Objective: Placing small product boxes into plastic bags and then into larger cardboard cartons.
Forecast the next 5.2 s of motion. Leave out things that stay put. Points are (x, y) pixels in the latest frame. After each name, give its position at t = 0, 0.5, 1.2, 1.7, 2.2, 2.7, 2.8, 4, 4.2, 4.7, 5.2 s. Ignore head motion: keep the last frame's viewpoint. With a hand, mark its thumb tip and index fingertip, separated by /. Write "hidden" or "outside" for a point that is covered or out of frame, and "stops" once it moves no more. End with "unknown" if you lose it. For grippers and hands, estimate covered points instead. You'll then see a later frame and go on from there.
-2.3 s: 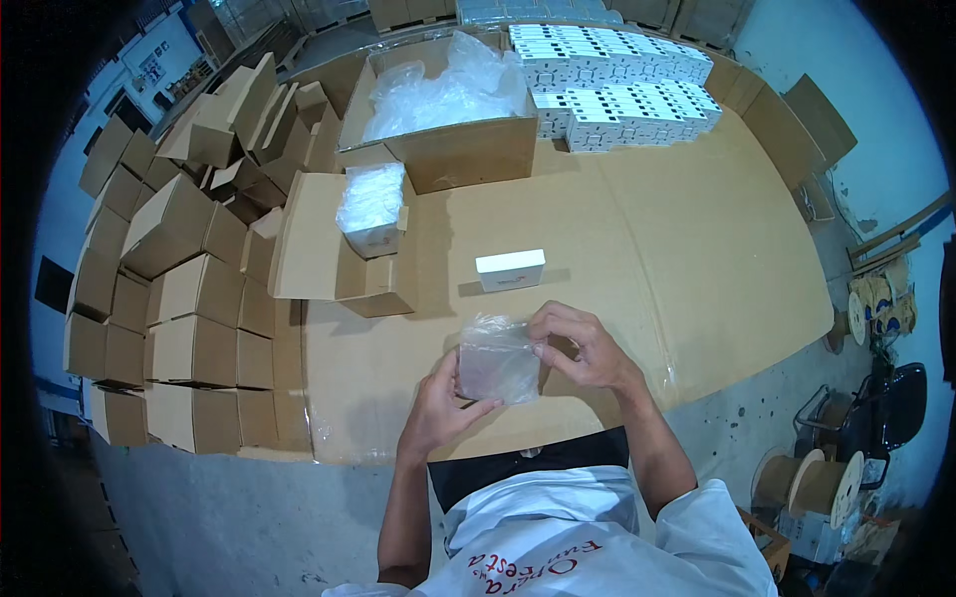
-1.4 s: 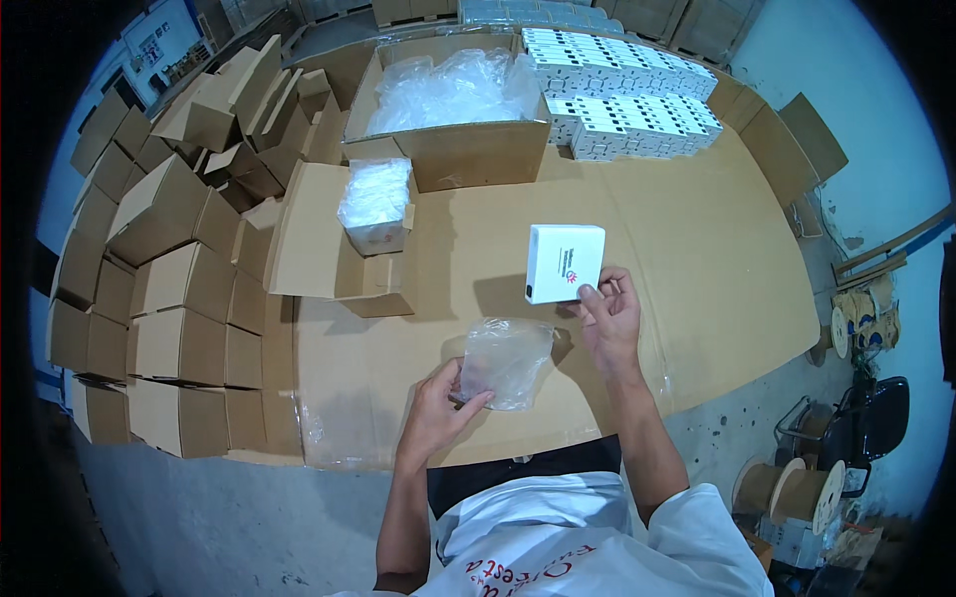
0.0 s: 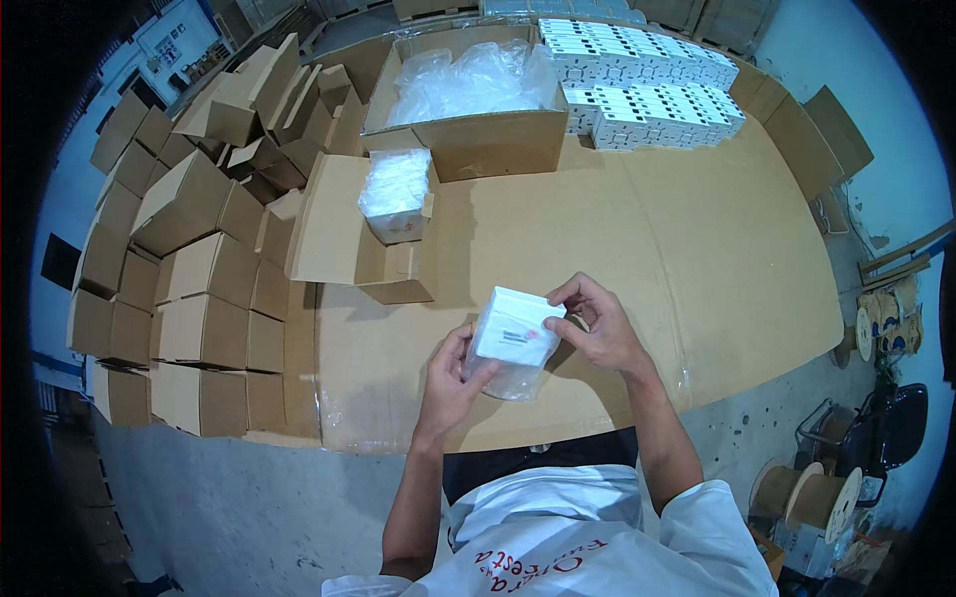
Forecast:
small white product box: (518, 327) (522, 311) (525, 319) (529, 324) (531, 323) (529, 317) (529, 317) (516, 330) (475, 266) (396, 228) (394, 242)
clear plastic bag: (509, 355) (520, 343) (523, 324) (527, 322) (529, 320) (527, 314) (526, 315) (520, 324) (487, 257) (406, 222) (400, 237)
left hand: (500, 362)/(488, 328) (499, 332)/(485, 306) (476, 319)/(457, 297) (487, 322)/(468, 306) (489, 319)/(469, 301) (487, 310)/(464, 290) (491, 313)/(465, 285) (431, 356)/(430, 348) (403, 378)/(395, 358) stops
right hand: (548, 322)/(551, 303) (549, 331)/(567, 291) (570, 314)/(571, 307) (572, 322)/(575, 313) (574, 321)/(577, 311) (571, 322)/(573, 302) (567, 323)/(569, 296) (511, 349)/(507, 332) (466, 298)/(464, 279) (378, 248)/(372, 231) (371, 265)/(351, 255)

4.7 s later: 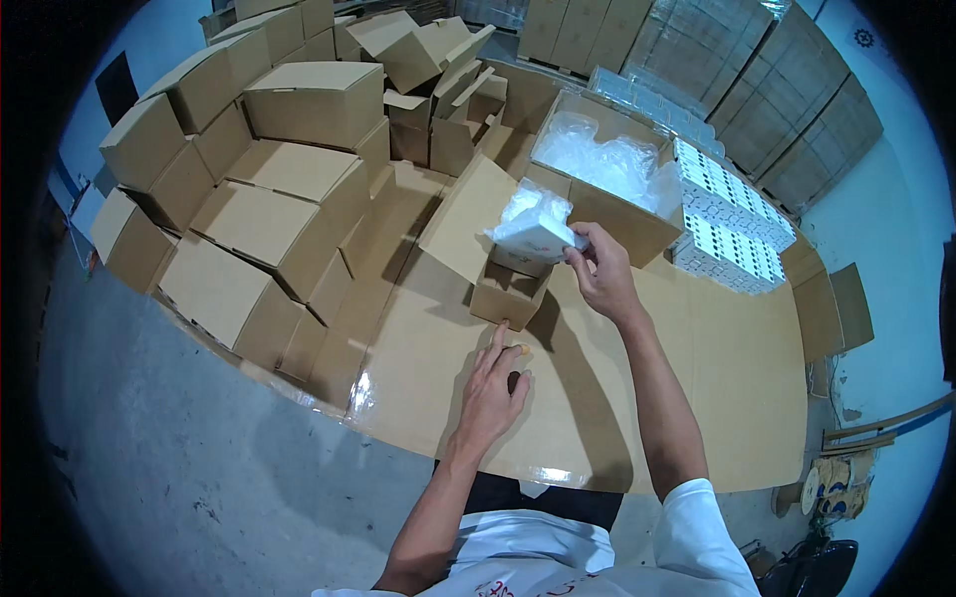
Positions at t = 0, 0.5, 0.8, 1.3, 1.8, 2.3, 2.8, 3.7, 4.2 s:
small white product box: (535, 237) (520, 247) (513, 250) (530, 236) (522, 236) stops
clear plastic bag: (535, 236) (520, 245) (513, 248) (530, 234) (521, 234) stops
small white product box: hidden hidden hidden hidden hidden (804, 273) (791, 273) (673, 293) (639, 340)
left hand: (525, 377)/(518, 352) (527, 371)/(520, 345) (527, 370)/(518, 346) (557, 354)/(556, 326) (633, 363)/(641, 343) (665, 358)/(659, 343) (664, 345)/(661, 332) (679, 290)/(673, 288) (643, 341)/(643, 319)
right hand: (569, 249)/(571, 231) (546, 258)/(536, 239) (537, 253)/(535, 238) (576, 254)/(588, 225) (697, 405)/(704, 390) (798, 284)/(808, 269) (797, 286)/(800, 271) (701, 319)/(712, 304) (675, 351)/(681, 334)

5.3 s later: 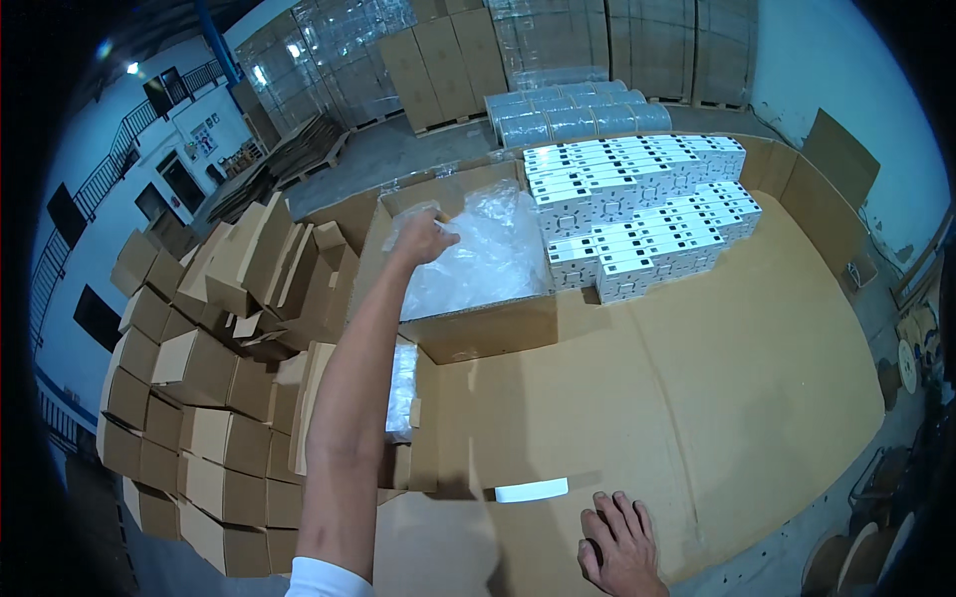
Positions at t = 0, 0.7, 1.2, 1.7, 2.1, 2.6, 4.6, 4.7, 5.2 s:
small white product box: (532, 490) (532, 490) (532, 490) (532, 490) (532, 490) (532, 490) (539, 524) (539, 526) (527, 546)
clear plastic bag: (418, 228) (378, 519) outside outside outside outside (496, 583) (496, 584) (500, 589)
left hand: (457, 238)/(441, 224) (344, 519)/(345, 506) outside (503, 592)/(499, 582) outside/(485, 558) outside/(491, 589) (475, 596)/(469, 580) stops
right hand: (583, 547)/(585, 510) (565, 584)/(564, 564) outside/(518, 580) outside/(540, 591) (526, 596)/(528, 589) outside (547, 574)/(558, 569) (547, 575)/(558, 570) (536, 582)/(544, 576)

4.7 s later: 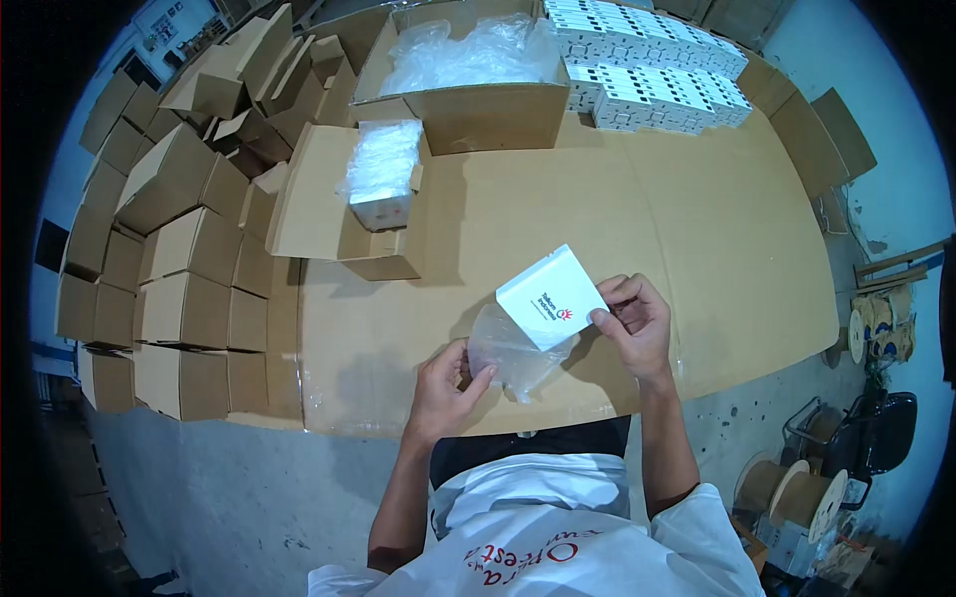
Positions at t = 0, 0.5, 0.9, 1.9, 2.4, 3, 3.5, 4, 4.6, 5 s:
small white product box: (551, 297) (538, 324) (524, 320) (529, 322) (528, 309) (527, 310) (529, 310) (523, 309) (453, 238) (375, 213)
clear plastic bag: (517, 352) (523, 356) (519, 347) (529, 333) (528, 307) (531, 302) (531, 305) (523, 299) (458, 232) (379, 208)
left hand: (493, 370)/(485, 349) (501, 371)/(494, 349) (499, 339)/(499, 326) (482, 319)/(468, 292) (482, 310)/(462, 296) (517, 326)/(500, 284) (495, 302)/(501, 297) (477, 285)/(470, 267) (401, 342)/(391, 320) (391, 351)/(381, 328)
right hand: (593, 312)/(606, 302) (580, 324)/(591, 312) (565, 312)/(571, 283) (579, 314)/(575, 304) (594, 310)/(593, 297) (554, 326)/(560, 282) (562, 313)/(558, 301) (555, 318)/(546, 295) (446, 271)/(445, 249) (360, 236)/(355, 216)

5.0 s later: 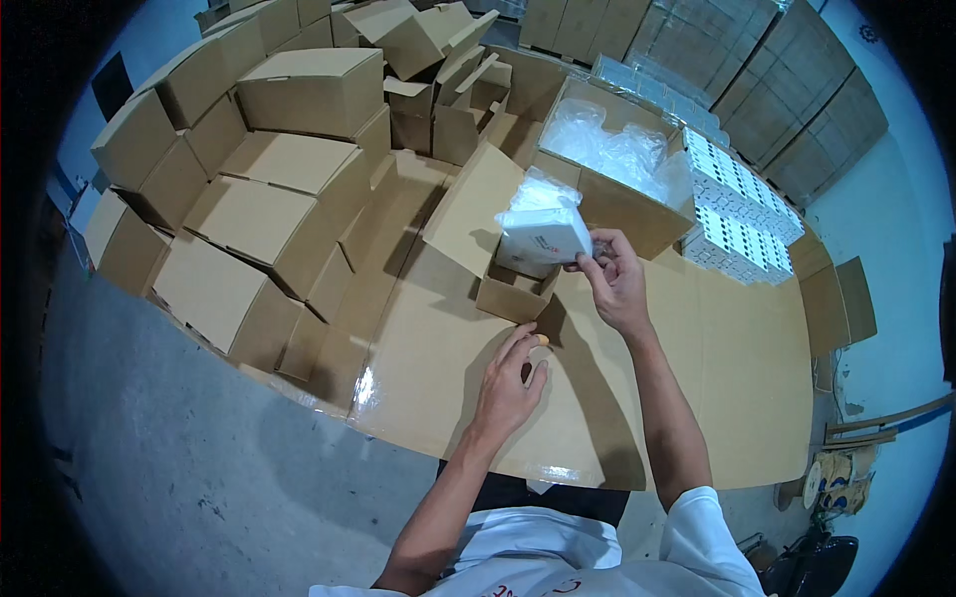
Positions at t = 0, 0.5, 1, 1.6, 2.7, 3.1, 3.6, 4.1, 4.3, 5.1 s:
small white product box: (544, 237) (526, 253) (524, 253) (531, 242) stops
clear plastic bag: (542, 234) (527, 251) (524, 252) (531, 241) stops
small white product box: hidden hidden hidden hidden (799, 259) (794, 270) (702, 316) (646, 335) (642, 334) (638, 337)
left hand: (538, 364)/(537, 341) (538, 364)/(532, 337) (549, 359)/(542, 332) (585, 350)/(580, 323) (700, 345)/(694, 329) (685, 356)/(688, 338) (699, 309)/(696, 313) (648, 338)/(646, 314) (645, 343)/(644, 307) (656, 108)/(648, 92)
right hand: (579, 257)/(582, 238) (559, 267)/(544, 246) (552, 261)/(548, 239) (610, 294)/(624, 255) (796, 267)/(805, 250) (801, 281)/(804, 270) (728, 338)/(741, 320) (677, 350)/(696, 341) (675, 352)/(694, 335) (697, 384)/(704, 357)

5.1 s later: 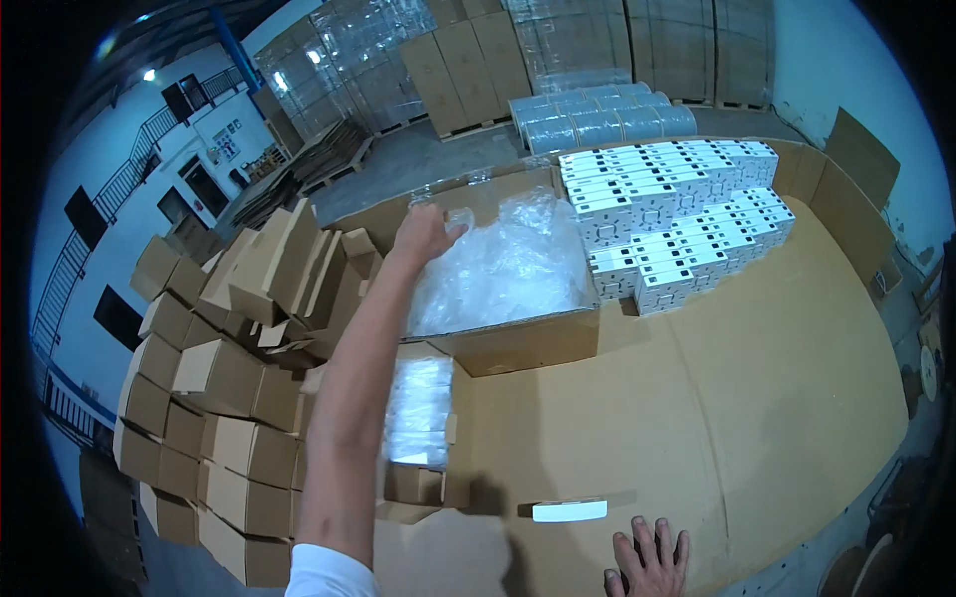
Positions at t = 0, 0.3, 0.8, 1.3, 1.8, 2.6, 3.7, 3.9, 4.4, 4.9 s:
clear plastic bag: (454, 228) (460, 224) (355, 292) (498, 594) outside outside outside outside outside outside
left hand: (460, 235)/(444, 221) (454, 226)/(443, 213) (345, 311)/(342, 284) outside/(475, 578) outside/(512, 586) outside/(509, 581) outside outside outside/(491, 577) outside/(501, 577)
right hand: (612, 572)/(623, 536) (617, 556)/(628, 519) outside/(605, 582) outside/(586, 593) outside/(583, 590) outside outside outside outside (559, 596)/(555, 586)

